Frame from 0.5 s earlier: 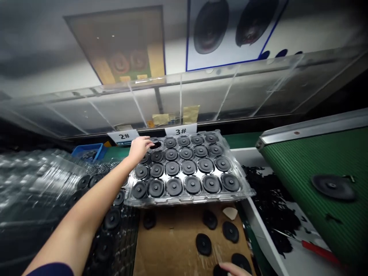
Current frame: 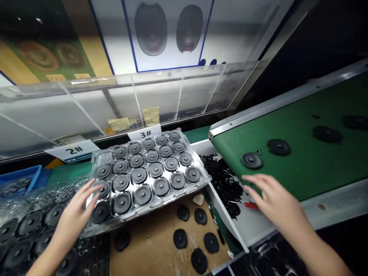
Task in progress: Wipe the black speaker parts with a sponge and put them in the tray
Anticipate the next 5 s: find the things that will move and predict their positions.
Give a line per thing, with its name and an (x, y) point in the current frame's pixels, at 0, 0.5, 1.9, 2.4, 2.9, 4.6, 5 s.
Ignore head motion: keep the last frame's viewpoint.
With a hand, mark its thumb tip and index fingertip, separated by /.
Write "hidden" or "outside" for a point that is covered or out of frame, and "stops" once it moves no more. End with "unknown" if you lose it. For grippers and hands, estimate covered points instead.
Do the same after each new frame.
black oval speaker part: (252, 160) (225, 225) hidden outside outside hidden hidden
left hand: (100, 195)/(103, 187) outside outside unknown
right hand: (246, 187)/(242, 179) (225, 237)/(217, 192) outside outside unknown

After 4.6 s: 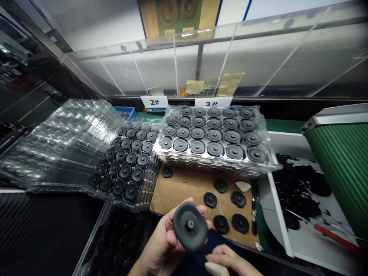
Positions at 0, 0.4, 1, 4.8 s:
cream wedge sponge: hidden (217, 254) (206, 214) (178, 235)
left hand: (177, 238)/(192, 203) (184, 237)/(191, 204) (187, 233)/(193, 203) unknown

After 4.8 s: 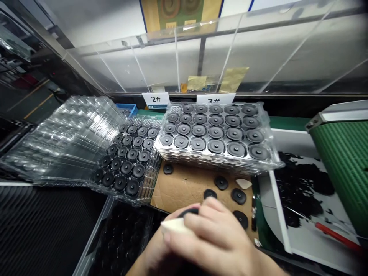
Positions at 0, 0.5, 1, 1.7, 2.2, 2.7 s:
black oval speaker part: hidden hidden (189, 209) (188, 196) (189, 215) (187, 221)
cream wedge sponge: (175, 227) (181, 207) (196, 187) (182, 210) (201, 206) (178, 194)
right hand: (207, 248)/(183, 232) (193, 216)/(179, 214) (205, 194)/(191, 188) (199, 213)/(183, 201) (209, 213)/(193, 201) (197, 198)/(183, 192)

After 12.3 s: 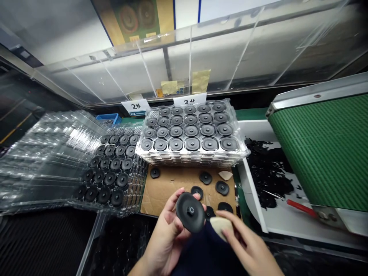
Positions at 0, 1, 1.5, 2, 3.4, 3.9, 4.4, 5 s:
black oval speaker part: (190, 212) (196, 245) (183, 236) (189, 234) (173, 213) hidden hidden (178, 202)
cream wedge sponge: (221, 228) (184, 228) (220, 231) (217, 248) (203, 209) (179, 201) (176, 199) (166, 213)
left hand: (183, 222)/(184, 191) (197, 238)/(202, 216) (171, 243)/(189, 207) (179, 246)/(190, 205) (161, 219)/(179, 192) unknown
right hand: (222, 226)/(215, 214) (198, 232)/(179, 236) (219, 224)/(210, 210) (217, 242)/(209, 235) (208, 201)/(201, 196) (184, 211)/(168, 210) (191, 212)/(176, 207) (183, 220)/(170, 206)

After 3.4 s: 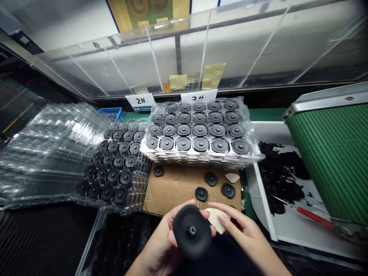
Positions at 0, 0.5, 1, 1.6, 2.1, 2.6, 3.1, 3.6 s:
black oval speaker part: (191, 231) hidden hidden (195, 214) (193, 228) (197, 261) (195, 264) hidden
cream wedge sponge: (217, 219) (202, 218) (196, 214) (185, 232) (206, 223) (210, 223) (215, 223) (189, 214)
right hand: (223, 211)/(214, 204) (211, 236)/(187, 227) (217, 234)/(196, 225) (205, 241)/(190, 224) (215, 236)/(194, 222) (200, 246)/(188, 243) (223, 239)/(206, 221) (202, 230)/(184, 220)

